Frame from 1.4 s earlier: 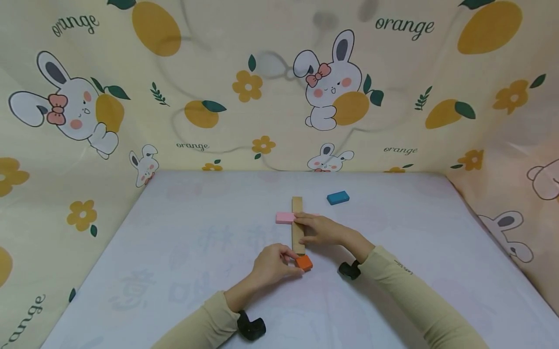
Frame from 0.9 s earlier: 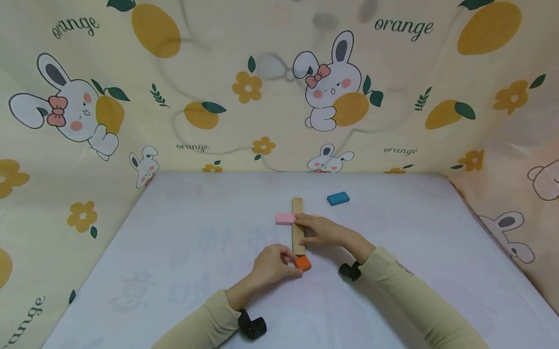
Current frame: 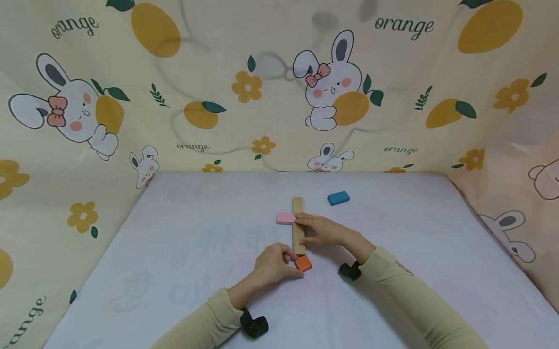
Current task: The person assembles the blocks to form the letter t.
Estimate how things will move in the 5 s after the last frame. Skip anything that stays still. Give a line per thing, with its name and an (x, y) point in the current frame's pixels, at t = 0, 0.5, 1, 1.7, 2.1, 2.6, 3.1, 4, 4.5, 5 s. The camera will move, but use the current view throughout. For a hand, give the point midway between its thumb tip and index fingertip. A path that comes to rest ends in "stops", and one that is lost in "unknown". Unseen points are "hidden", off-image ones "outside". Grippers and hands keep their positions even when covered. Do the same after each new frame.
pink rectangular block: (285, 218) (285, 218) (285, 218) (289, 218) (300, 219) (309, 219) stops
left hand: (305, 267) (302, 266) (298, 249) (294, 230) (299, 228) (306, 232) stops
right hand: (302, 232) (303, 232) (302, 232) (309, 228) (315, 226) (322, 223) (335, 216) (343, 204) (348, 198) (348, 195)

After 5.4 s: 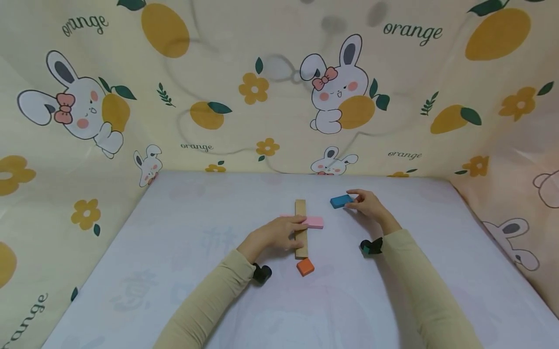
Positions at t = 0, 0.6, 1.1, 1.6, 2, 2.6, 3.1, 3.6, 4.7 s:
blue rectangular block: (341, 201) (342, 201) (343, 202) (341, 202) (341, 202) (341, 202) (340, 203) (338, 207) (339, 217)
right hand: (351, 199) (351, 200) (351, 202) (351, 202) (350, 202) (351, 202) (350, 204) (348, 207) (349, 216)

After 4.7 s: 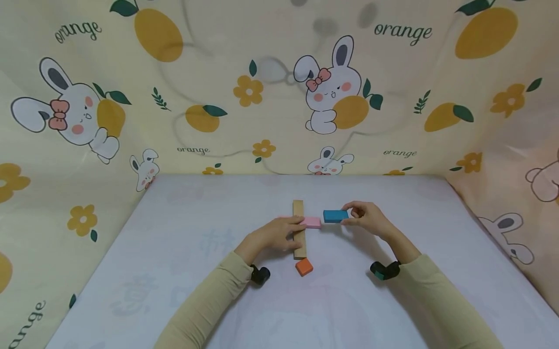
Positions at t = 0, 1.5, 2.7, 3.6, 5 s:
blue rectangular block: (335, 216) (340, 230) (331, 248) (332, 256) (329, 269)
right hand: (346, 216) (352, 231) (343, 248) (343, 256) (341, 268)

